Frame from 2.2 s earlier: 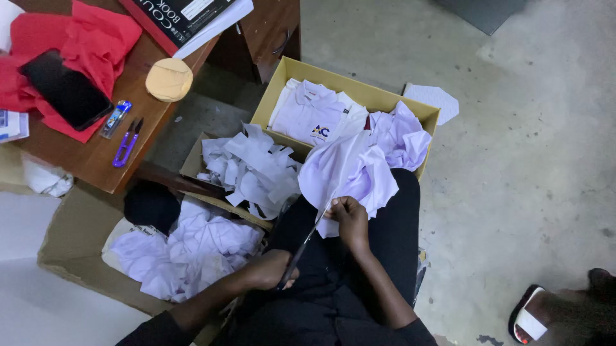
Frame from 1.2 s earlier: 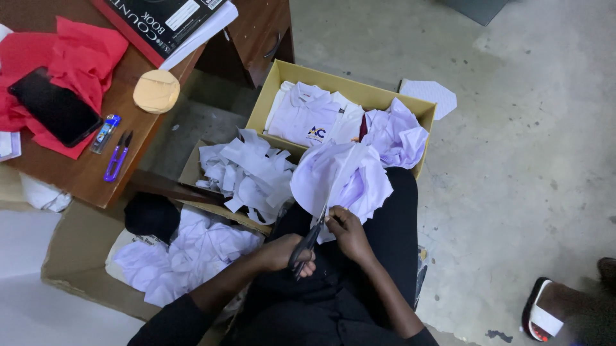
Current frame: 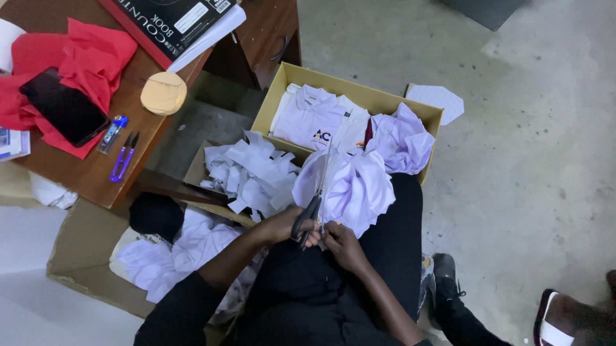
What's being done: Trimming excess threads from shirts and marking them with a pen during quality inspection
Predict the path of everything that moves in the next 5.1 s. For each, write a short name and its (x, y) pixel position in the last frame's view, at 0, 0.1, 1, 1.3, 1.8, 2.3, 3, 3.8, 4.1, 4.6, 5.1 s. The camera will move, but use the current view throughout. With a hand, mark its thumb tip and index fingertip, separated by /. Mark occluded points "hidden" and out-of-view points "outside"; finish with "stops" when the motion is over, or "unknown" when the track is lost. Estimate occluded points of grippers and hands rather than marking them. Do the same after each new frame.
large black-handled scissors: (317, 198) (318, 194) (288, 158) (249, 163) (303, 137) (386, 202) (452, 281) (363, 187) (377, 234) (369, 167) (383, 148)
white embroidered shirt: (346, 189) (346, 189) (348, 189) (344, 189) (348, 195) (401, 245) (401, 236) (411, 237) (418, 233) (403, 237) (392, 232)
narrow strip of white embroidery backing: (325, 187) (325, 187) (293, 157) hidden hidden hidden hidden hidden hidden hidden hidden
wide piece of white embroidery backing: hidden hidden hidden hidden hidden hidden hidden (413, 222) (441, 236) (403, 241) (411, 220)
left hand: (320, 227)/(320, 235) (320, 221)/(320, 229) (299, 184)/(291, 180) (253, 174)/(243, 177) (316, 159)/(311, 148) (384, 229)/(383, 214) (437, 320)/(435, 304) (388, 227)/(385, 220) (383, 241)/(385, 225) (380, 210)/(377, 201) (394, 172)/(387, 163)
right hand: (325, 234)/(328, 242) (322, 235)/(327, 242) (326, 224)/(326, 230) (347, 207)/(367, 201) (385, 207)/(390, 203) (460, 242)/(468, 243) (392, 257)/(388, 259) (425, 251)/(429, 243) (488, 245)/(475, 245) (461, 266)/(453, 244) (425, 255)/(421, 242)

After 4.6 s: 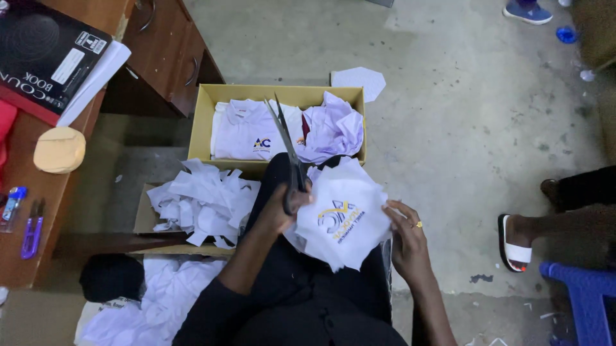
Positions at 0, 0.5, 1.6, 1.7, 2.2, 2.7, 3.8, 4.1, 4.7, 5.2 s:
large black-handled scissors: (294, 161) (302, 141) (312, 192) (299, 177) (308, 169) (316, 147) (307, 268) (297, 269) (310, 244) (315, 238)
white embroidered shirt: (341, 216) (334, 214) (342, 196) (341, 196) (338, 203) (340, 200) (336, 197) (328, 197) (326, 199) (323, 198)
wide piece of white embroidery backing: (342, 219) (347, 198) (350, 201) (351, 201) (355, 204) (352, 198) (364, 190) (350, 195) (347, 203) (344, 208)
left hand: (316, 198)/(311, 191) (318, 159)/(311, 153) (321, 201)/(322, 191) (317, 202)/(322, 212) (332, 204)/(324, 191) (335, 173)/(324, 167) (290, 301)/(276, 300) (281, 303)/(268, 307) (303, 278)/(293, 270) (313, 268)/(303, 261)
right hand: (394, 224)/(381, 207) (368, 225)/(361, 215) (353, 244)/(350, 224) (355, 239)/(350, 222) (372, 209)/(378, 228) (341, 228)/(353, 221) (367, 202)/(361, 194) (353, 202)/(342, 196) (341, 219)/(332, 213) (337, 228)/(327, 224)

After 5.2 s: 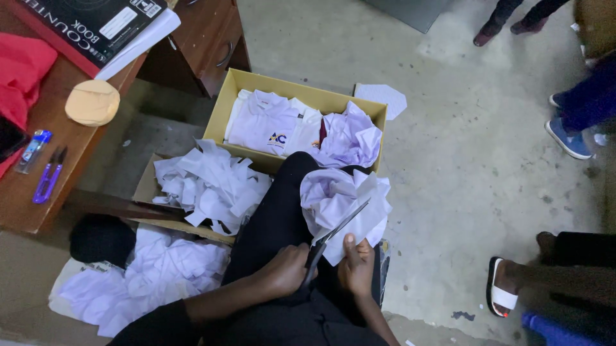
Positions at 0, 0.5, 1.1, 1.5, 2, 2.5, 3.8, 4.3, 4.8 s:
large black-handled scissors: (322, 241) (325, 230) (306, 231) (288, 242) (306, 251) (315, 248) (310, 254) stops
wide piece of white embroidery backing: (360, 217) (357, 219) (357, 221) (359, 228) (366, 228) (366, 234) (377, 239) (367, 241) (363, 241)
left hand: (316, 271)/(306, 261) (318, 261)/(316, 254) (277, 244)/(278, 241) (258, 253)/(258, 251) (287, 280)/(282, 266) (288, 272)/(287, 267) (283, 279)/(280, 269) (281, 272)/(283, 268) (278, 274)/(283, 269)
right hand: (350, 235)/(340, 229) (339, 241)/(333, 232) (371, 240)/(363, 223) (360, 222)/(360, 218) (366, 237)/(364, 231) (360, 243)/(360, 241) (370, 241)/(368, 237) (361, 247)/(359, 245) (347, 252)/(359, 278)

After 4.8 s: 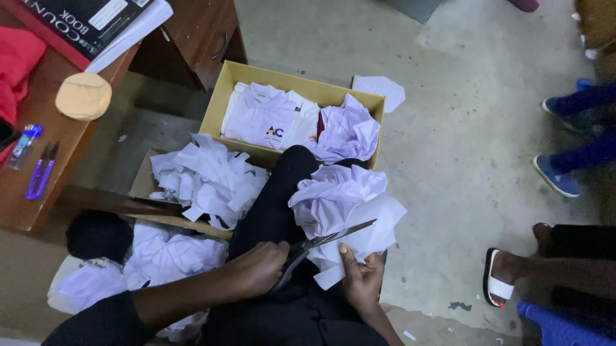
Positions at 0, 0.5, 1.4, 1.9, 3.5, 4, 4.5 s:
large black-handled scissors: (308, 245) (305, 239) (300, 251) (299, 249) (123, 253) (172, 261) (116, 170)
white embroidered shirt: (336, 199) (345, 202) (342, 206) (339, 205) (191, 268) (181, 271) (155, 258)
wide piece of white embroidery backing: (361, 235) (366, 254) (357, 265) (345, 268) hidden (253, 235) (240, 186)
left hand: (276, 269)/(281, 264) (270, 252)/(278, 249) (267, 271)/(269, 268) (269, 267)/(270, 266) (129, 291)/(127, 270) (190, 267)/(186, 264) (130, 201)/(108, 187)
right hand: (344, 247)/(357, 272) (361, 237)/(364, 231) (362, 247)/(358, 245) (347, 250)/(346, 243) (227, 318)/(209, 323) (245, 204)/(239, 208) (233, 168)/(243, 169)

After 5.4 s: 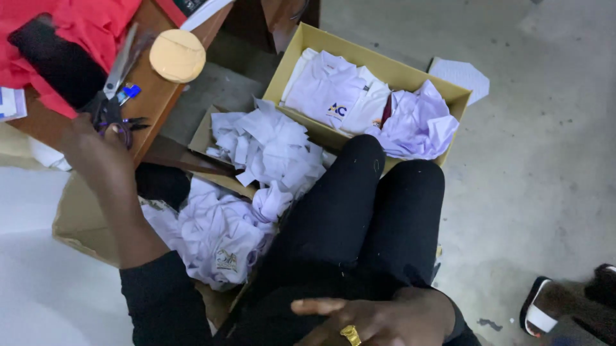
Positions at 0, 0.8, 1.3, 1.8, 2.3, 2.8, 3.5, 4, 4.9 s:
large black-handled scissors: (109, 94) (128, 63) stops
white shirt with gold lettering: (418, 123) (418, 123) (418, 123) (420, 128) (423, 180) (448, 160) (412, 222) (403, 232) (399, 227)
purple thread snips: (125, 126) (133, 131) (267, 162) (357, 191) (364, 178) (350, 113) (423, 291) (410, 271) (392, 260)
left hand: (115, 131)/(96, 119) (121, 118)/(112, 106) (271, 155)/(269, 159) (372, 190)/(377, 190) (380, 172)/(377, 173) (377, 110)/(369, 113) (450, 309)/(448, 302) (417, 271)/(432, 263) (395, 266)/(402, 250)
right hand: outside (358, 281)/(324, 279) (405, 181)/(404, 172) (420, 130)/(417, 129) (439, 263)/(440, 266) (595, 161)/(583, 140) (410, 288)/(426, 230) (437, 291)/(431, 264) (414, 260)/(419, 243)

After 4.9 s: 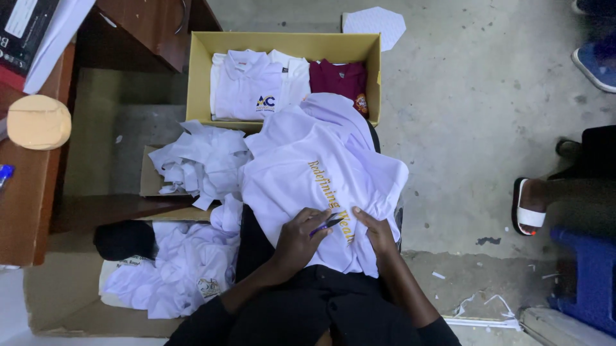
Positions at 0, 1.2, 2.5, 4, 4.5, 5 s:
white shirt with gold lettering: (322, 190) (327, 188) (324, 188) (325, 189) (327, 191) (333, 197)
purple thread snips: (327, 224) (326, 220) (328, 226) (327, 236) (324, 230) (329, 265)
left hand: (331, 228)/(333, 210) (332, 223)/(332, 207) (332, 230)/(337, 217) (333, 237)/(336, 227) (331, 233)/(332, 220) (341, 278)/(347, 254)
right hand: (348, 214)/(352, 196) (351, 211)/(351, 196) (350, 215)/(344, 207) (355, 221)/(350, 207) (347, 227)/(347, 203) (363, 236)/(361, 213)

